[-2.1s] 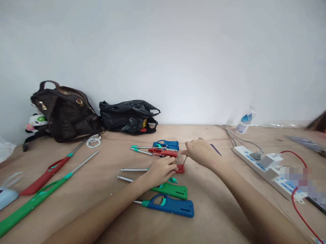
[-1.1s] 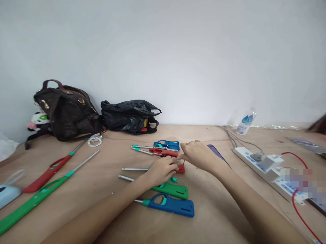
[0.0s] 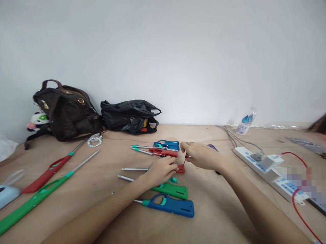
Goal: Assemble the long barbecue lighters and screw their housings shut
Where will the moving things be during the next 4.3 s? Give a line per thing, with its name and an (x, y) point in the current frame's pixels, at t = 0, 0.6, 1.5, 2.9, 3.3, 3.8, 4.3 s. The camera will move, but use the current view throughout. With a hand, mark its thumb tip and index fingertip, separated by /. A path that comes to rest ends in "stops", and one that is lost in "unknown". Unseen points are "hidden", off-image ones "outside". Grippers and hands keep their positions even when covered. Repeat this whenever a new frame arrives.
small red-handled screwdriver: (186, 157) (186, 157) hidden (186, 151) (184, 147) stops
left hand: (175, 171)/(175, 172) (175, 170)/(175, 173) (174, 171)/(177, 172) (176, 184)/(176, 183) (162, 151)/(163, 154) (149, 148)/(151, 148) (148, 152)/(150, 150)
right hand: (188, 156)/(184, 154) (187, 156)/(185, 156) (185, 154)/(185, 156) (189, 157)/(188, 155) (180, 160)/(179, 160) (177, 157)/(175, 156) (173, 156)/(174, 155)

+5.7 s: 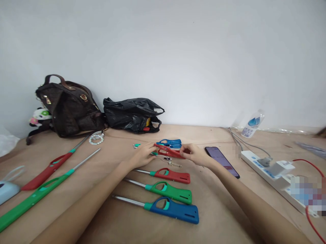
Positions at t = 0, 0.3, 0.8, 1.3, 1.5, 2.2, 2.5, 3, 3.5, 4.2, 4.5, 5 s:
red lighter housing half: (170, 153) (169, 166) (170, 164) (170, 164) (170, 164) (170, 164) (170, 165) stops
lighter inner mechanism with metal tube: (166, 160) (166, 160) (163, 157) (163, 153) (164, 152) (161, 159) (161, 159) (160, 160) stops
left hand: (155, 156)/(157, 154) (152, 155)/(155, 153) (150, 154)/(157, 148) (153, 153)/(155, 154) (153, 150)/(155, 153) (153, 158)/(154, 162) (153, 159)/(154, 162) (153, 159)/(154, 163) (153, 159)/(156, 161) stops
right hand: (183, 155)/(182, 158) (184, 167)/(183, 170) (182, 158)/(177, 159) (183, 157)/(178, 159) (185, 155)/(180, 157) (180, 160)/(179, 161) (180, 162)/(178, 163) (179, 163)/(178, 164) (179, 162)/(177, 164) (179, 162)/(178, 164) (179, 162)/(177, 162) (172, 163)/(167, 164)

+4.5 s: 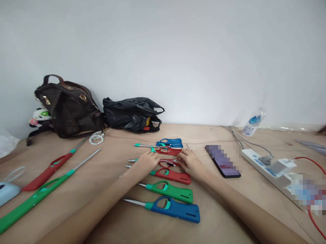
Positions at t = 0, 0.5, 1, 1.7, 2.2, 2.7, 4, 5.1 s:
left hand: (154, 160)/(157, 161) (154, 160)/(157, 162) (154, 161)/(158, 162) (158, 162)/(167, 160) (158, 161)/(168, 158) (154, 159)/(163, 154) (156, 160)/(162, 160) (157, 160)/(163, 160)
right hand: (179, 161)/(178, 161) (173, 162)/(168, 163) (174, 161)/(169, 162) (174, 161)/(169, 160) (173, 161)/(170, 161) (175, 163)/(174, 164) (175, 160)/(173, 162) (174, 162)/(170, 162)

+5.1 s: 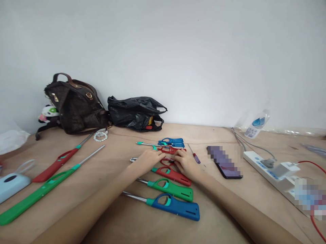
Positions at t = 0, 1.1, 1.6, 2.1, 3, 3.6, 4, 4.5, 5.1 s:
left hand: (159, 158)/(165, 158) (159, 159)/(165, 158) (159, 158)/(165, 158) (159, 158)/(165, 158) (160, 159)/(166, 158) (161, 159)/(169, 157) (161, 159)/(170, 158) (163, 161)/(172, 157) (161, 162)/(170, 160)

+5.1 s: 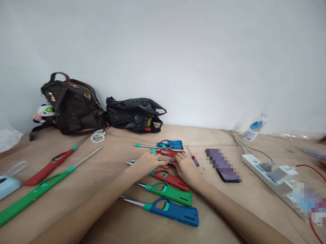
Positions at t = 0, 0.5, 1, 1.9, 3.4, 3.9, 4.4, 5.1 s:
lighter inner mechanism with metal tube: (169, 163) (169, 163) (160, 162) (160, 161) (169, 163) stops
small teal trigger piece: (153, 150) (153, 150) (153, 150) (152, 150) hidden (168, 164) stops
left hand: (160, 164)/(169, 163) (159, 163)/(170, 161) (152, 154)/(161, 151) (151, 151)/(153, 151) (167, 165)/(171, 163) (168, 167)/(172, 164) (166, 164)/(172, 164) (167, 164)/(169, 166)

